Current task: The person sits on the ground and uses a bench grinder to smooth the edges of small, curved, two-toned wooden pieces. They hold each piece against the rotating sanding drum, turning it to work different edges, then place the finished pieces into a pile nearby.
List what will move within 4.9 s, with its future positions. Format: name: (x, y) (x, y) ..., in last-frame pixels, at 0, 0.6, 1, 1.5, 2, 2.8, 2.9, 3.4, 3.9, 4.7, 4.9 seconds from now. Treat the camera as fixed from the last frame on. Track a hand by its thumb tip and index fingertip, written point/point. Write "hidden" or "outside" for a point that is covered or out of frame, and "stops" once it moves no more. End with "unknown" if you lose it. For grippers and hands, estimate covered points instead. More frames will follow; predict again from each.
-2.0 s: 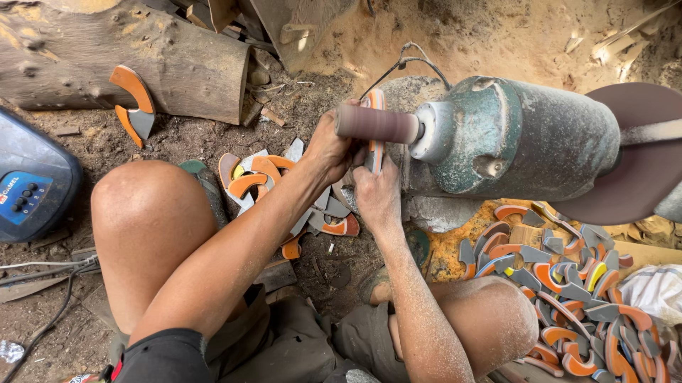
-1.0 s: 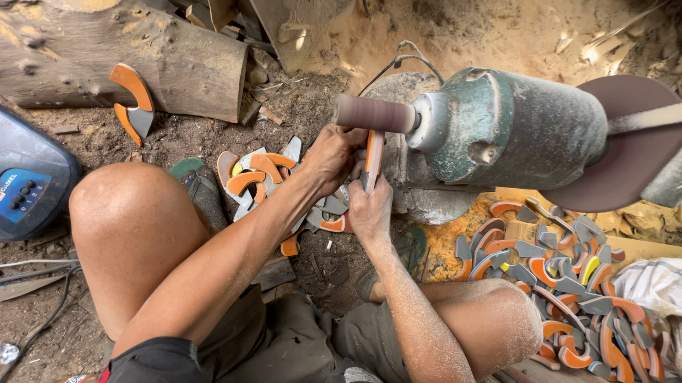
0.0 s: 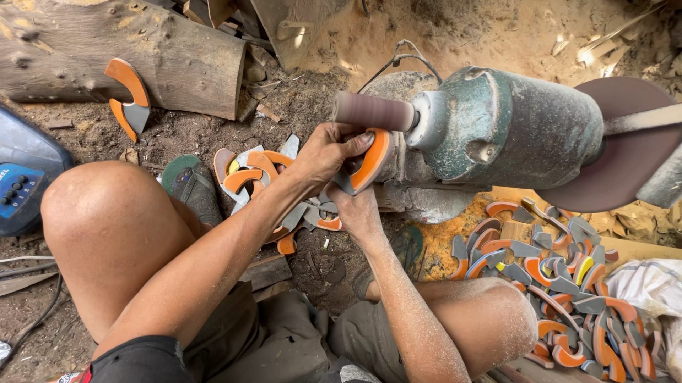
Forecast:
curved orange and grey wooden piece: (368, 167) (371, 136) (379, 98) (363, 157) (366, 180) (367, 174) (366, 176) (370, 142) (374, 98) (367, 172) (364, 176)
left hand: (371, 140)/(377, 140) (362, 90)/(367, 95) (361, 73)/(365, 75) (358, 123)/(364, 126) (368, 143)/(375, 140) (368, 138)/(374, 140) (365, 139)/(372, 134) (358, 111)/(363, 109) (356, 78)/(361, 89) (359, 146)/(370, 137) (357, 144)/(370, 128)
right hand: (330, 188)/(330, 183) (348, 160)/(345, 167) (351, 143)/(346, 153) (334, 178)/(328, 186) (317, 192)/(313, 184) (314, 188)/(312, 172) (312, 184)/(312, 169) (333, 163)/(332, 165) (338, 142)/(337, 143) (327, 199)/(327, 199) (381, 196)/(360, 181)

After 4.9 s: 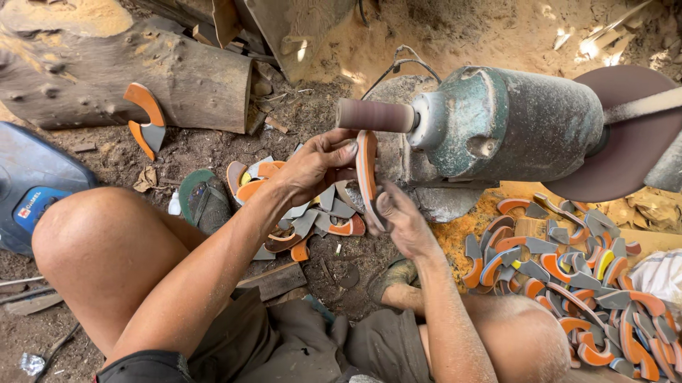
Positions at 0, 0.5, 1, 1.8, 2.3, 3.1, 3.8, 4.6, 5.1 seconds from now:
curved orange and grey wooden piece: (365, 179) (380, 175) (383, 172) (374, 143) (376, 145) (376, 184) (377, 150) (372, 165) (380, 184)
left hand: (356, 148)/(369, 132) (365, 152)/(382, 136) (368, 151)/(384, 134) (365, 83)/(374, 80) (356, 97)/(374, 103) (363, 159)/(381, 144) (367, 111)/(371, 111) (362, 133)/(369, 119) (368, 160)/(372, 135)
right hand: (383, 197)/(363, 185) (400, 185)/(393, 189) (403, 182)/(397, 188) (386, 139)/(376, 144) (393, 149)/(378, 161) (394, 192)/(378, 192) (386, 160)/(372, 173) (380, 170)/(366, 184) (396, 192)/(366, 193)

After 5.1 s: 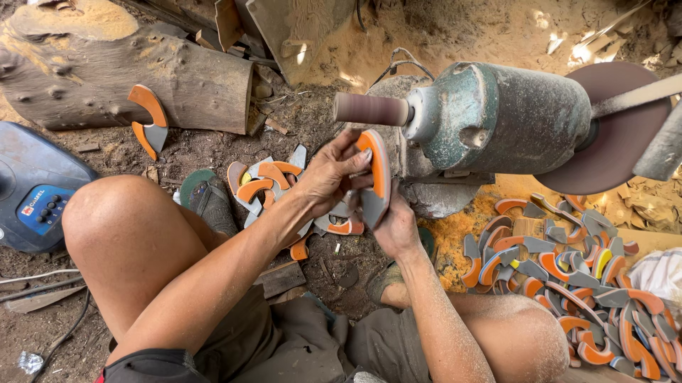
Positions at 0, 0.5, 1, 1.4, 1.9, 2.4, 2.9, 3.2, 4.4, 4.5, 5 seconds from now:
curved orange and grey wooden piece: (379, 178) (364, 180) (363, 165) (364, 166) (363, 178) (356, 140) (378, 97) (379, 96) (372, 133) (373, 134) (367, 156)
left hand: (367, 153)/(372, 131) (355, 141)/(366, 133) (361, 128)/(371, 134) (361, 130)/(370, 131) (361, 143)/(373, 132) (349, 135)/(360, 131) (364, 114)/(365, 101) (368, 113)/(369, 95) (365, 115)/(363, 111) (368, 124)/(366, 121) (356, 144)/(369, 136)
right hand: (395, 185)/(366, 186) (376, 160)/(356, 169) (374, 144)/(359, 152) (375, 139)/(358, 138) (377, 162)/(357, 173) (345, 171)/(351, 179) (354, 136)/(353, 140) (355, 129)/(351, 133) (362, 150)/(383, 126) (361, 151)/(374, 148) (378, 172)/(381, 178)

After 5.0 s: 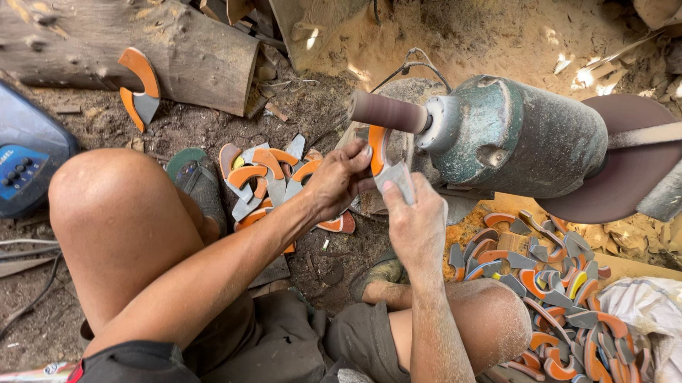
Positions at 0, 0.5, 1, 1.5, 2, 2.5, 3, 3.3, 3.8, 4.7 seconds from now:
curved orange and grey wooden piece: (380, 163) (395, 138) (380, 166) (390, 142) (395, 140) (383, 153) (369, 180) (368, 173) (382, 138) (384, 156)
left hand: (369, 149)/(383, 142) (385, 113)/(388, 106) (369, 151)/(381, 143) (383, 124)/(385, 122) (387, 111)/(385, 116) (369, 136)/(378, 132) (349, 154)/(361, 152) (360, 104)/(378, 118) (375, 63)/(388, 67) (380, 93)/(395, 104)
right hand: (392, 183)/(392, 189) (385, 150)/(402, 139) (397, 187)/(393, 187) (393, 163)/(390, 166) (395, 157)/(392, 153) (398, 176)/(393, 180) (388, 199)/(387, 201) (391, 177)/(374, 174) (396, 153)/(381, 150) (386, 175)/(374, 168)

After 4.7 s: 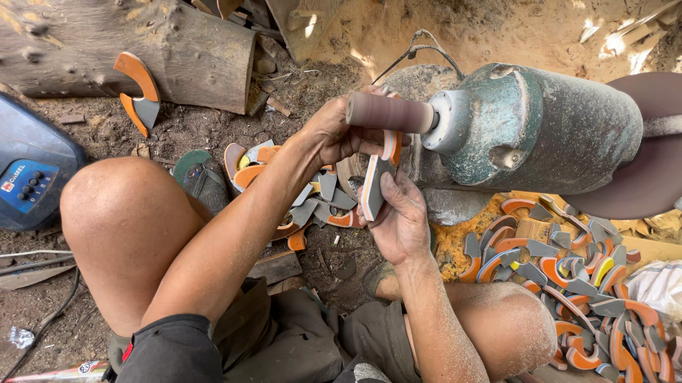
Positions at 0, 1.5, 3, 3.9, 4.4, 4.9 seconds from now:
curved orange and grey wooden piece: (388, 155) (387, 164) (355, 160) (406, 90) (407, 89) (389, 125)
left hand: (380, 87)/(399, 96) (377, 101)/(398, 116) (360, 119)/(371, 103) (382, 106)/(390, 101) (385, 104)/(392, 99) (376, 116)/(385, 119)
right hand: (391, 178)/(377, 169) (386, 189)/(375, 181) (357, 186)/(350, 193) (360, 138)/(367, 149) (360, 137)/(367, 145) (359, 149)/(364, 156)

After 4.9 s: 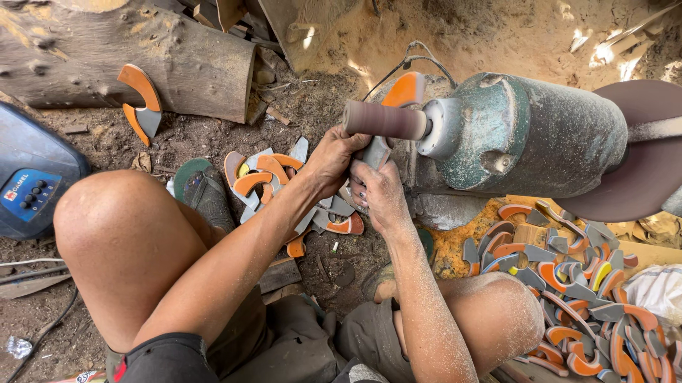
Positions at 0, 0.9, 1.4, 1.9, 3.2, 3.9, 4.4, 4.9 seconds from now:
curved orange and grey wooden piece: (383, 140) (382, 108) (384, 107) (373, 180) (380, 151) (379, 161) (378, 168) (380, 151)
left hand: (371, 133)/(379, 135) (381, 124)/(385, 115) (376, 138)/(380, 132) (353, 175)/(359, 170) (380, 123)/(382, 103) (377, 137)/(383, 121) (374, 138)/(382, 133) (375, 122)/(381, 103)
right hand: (354, 164)/(359, 171) (373, 155)/(378, 156) (373, 167)/(377, 157) (405, 178)/(381, 176) (359, 158)/(364, 164) (357, 170)/(365, 185) (356, 183)/(364, 199) (358, 162)/(368, 178)

